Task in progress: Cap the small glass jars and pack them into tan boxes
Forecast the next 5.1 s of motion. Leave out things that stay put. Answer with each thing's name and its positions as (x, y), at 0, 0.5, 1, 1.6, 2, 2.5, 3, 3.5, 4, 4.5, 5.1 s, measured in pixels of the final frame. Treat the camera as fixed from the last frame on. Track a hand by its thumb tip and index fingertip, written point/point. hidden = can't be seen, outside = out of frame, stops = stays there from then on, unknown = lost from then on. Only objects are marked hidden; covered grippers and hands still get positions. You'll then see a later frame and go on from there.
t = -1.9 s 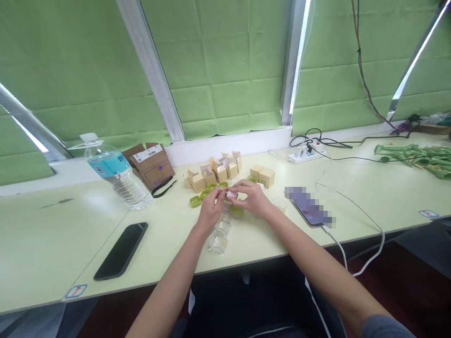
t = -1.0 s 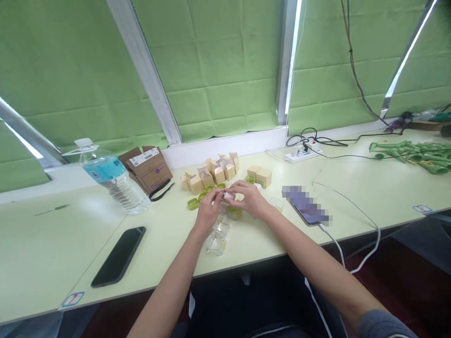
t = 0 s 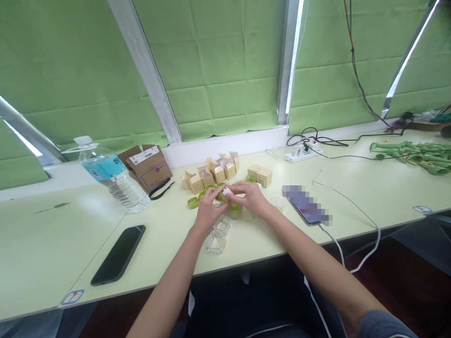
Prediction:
green jar lid: (221, 195) (223, 195) (218, 195) (207, 190) (203, 189) (202, 189) (210, 189) (220, 191) (218, 192) (222, 193) (226, 191)
small white ball insert: (227, 192) (228, 191) (223, 191) (210, 185) (206, 184) (204, 184) (213, 184) (224, 188) (223, 189) (226, 191) hidden
small clear jar: (223, 215) (223, 215) (223, 215) (223, 215) (217, 208) (216, 206) (227, 190) (229, 190) stops
left hand: (230, 200)/(227, 184) (230, 200)/(228, 185) (226, 198)/(223, 188) (215, 191)/(209, 182) (210, 189)/(203, 181) (208, 188)/(200, 181) (218, 190)/(211, 181) (228, 196)/(224, 182) (226, 195)/(221, 183) (229, 200)/(224, 183) (226, 198)/(225, 184)
right hand: (227, 195)/(224, 190) (227, 193)/(224, 189) (243, 180)/(239, 182) (226, 204)/(223, 203) (212, 213)/(219, 210) (211, 211)/(217, 209) (225, 194)/(219, 175) (229, 197)/(218, 175) (228, 196)/(223, 173) (229, 199)/(222, 179) (229, 200)/(225, 182)

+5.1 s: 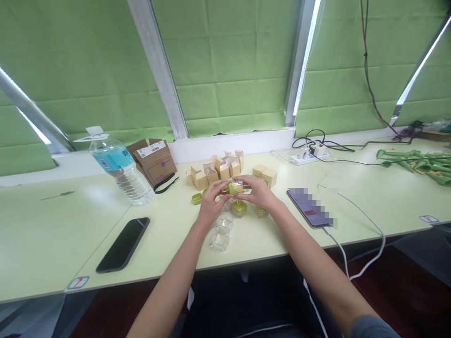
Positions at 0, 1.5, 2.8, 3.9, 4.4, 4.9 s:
green jar lid: (232, 189) (235, 188) (216, 198) stops
small clear jar: (238, 187) (236, 192) hidden hidden (216, 201) (216, 201)
small clear jar: (220, 241) (220, 241) (220, 241) (220, 241) (221, 234) (216, 226)
left hand: (231, 195)/(231, 182) (234, 193)/(230, 184) (216, 199)/(221, 193) (226, 202)/(226, 205) (232, 239)/(223, 228) (225, 211)/(221, 209)
right hand: (235, 197)/(231, 179) (233, 197)/(230, 181) (255, 193)/(251, 192) (251, 198)/(247, 196) (247, 187)/(244, 188) (251, 181)/(249, 180)

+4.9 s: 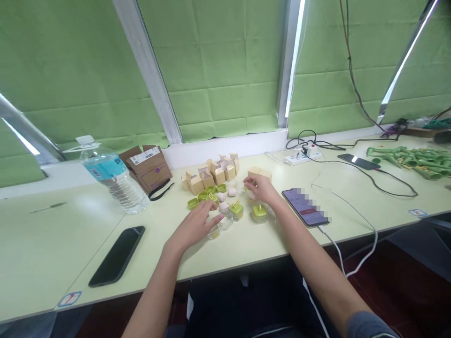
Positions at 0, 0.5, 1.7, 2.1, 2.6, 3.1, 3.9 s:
green jar lid: (192, 204) (193, 200) (220, 190) (225, 191) (226, 192) (227, 192) (229, 194)
left hand: (221, 215)/(217, 213) (201, 195)/(198, 193) (230, 196)/(227, 183) (233, 200)/(230, 183) (236, 203)/(228, 187) (234, 200)/(232, 185) (234, 203)/(233, 189)
right hand: (246, 184)/(244, 183) (245, 185)/(243, 184) (237, 189)/(235, 185) (235, 194)/(235, 191) (233, 195)/(231, 194) (234, 193)/(231, 191) (234, 195)/(232, 195)

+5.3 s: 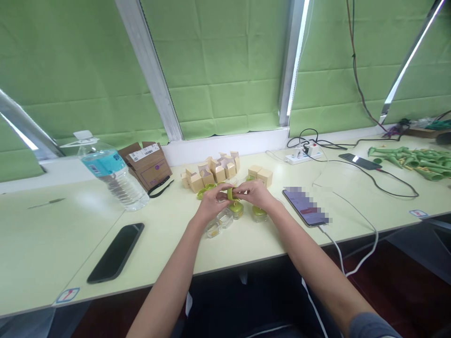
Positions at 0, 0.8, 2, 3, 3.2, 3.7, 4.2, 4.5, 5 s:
right hand: (234, 195)/(231, 196) (235, 189)/(234, 188) (234, 192)/(233, 193) (236, 192)/(238, 196) (236, 192)/(237, 196) (237, 192)/(238, 196) stops

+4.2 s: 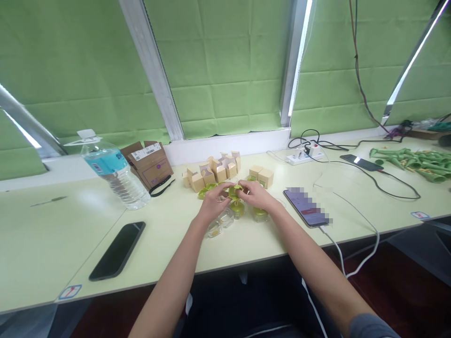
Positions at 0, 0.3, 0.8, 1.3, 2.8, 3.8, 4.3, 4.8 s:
green jar lid: (234, 192) (233, 191) (232, 189) (227, 185) (224, 186) (229, 190) stops
small white ball insert: hidden hidden hidden (234, 191) (242, 185) (236, 186) stops
left hand: (232, 198)/(235, 187) (231, 198)/(233, 185) (230, 197)/(231, 183) (232, 193)/(226, 183) (227, 193)/(224, 181) (233, 196)/(230, 184) stops
right hand: (238, 192)/(241, 196) (237, 190)/(242, 196) (236, 188)/(242, 197) (239, 184)/(240, 193) (239, 185)/(241, 184) (235, 188)/(235, 184) stops

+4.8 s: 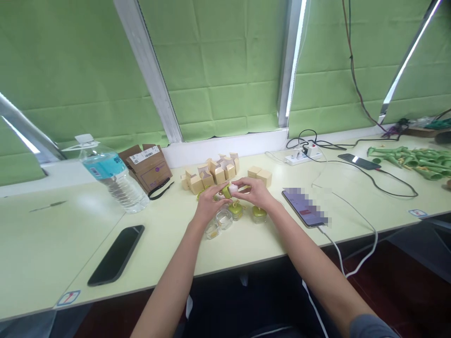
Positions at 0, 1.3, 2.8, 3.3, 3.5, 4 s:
small white ball insert: (233, 189) (230, 193) (229, 187) (223, 184) stops
left hand: (232, 199)/(230, 184) (226, 191)/(229, 187) (231, 196)/(227, 182) (224, 192)/(219, 180) stops
right hand: (232, 195)/(231, 186) (230, 196)/(225, 189) (237, 186)/(231, 186) (248, 186)/(244, 184) (249, 188)/(244, 183) (244, 197)/(248, 193)

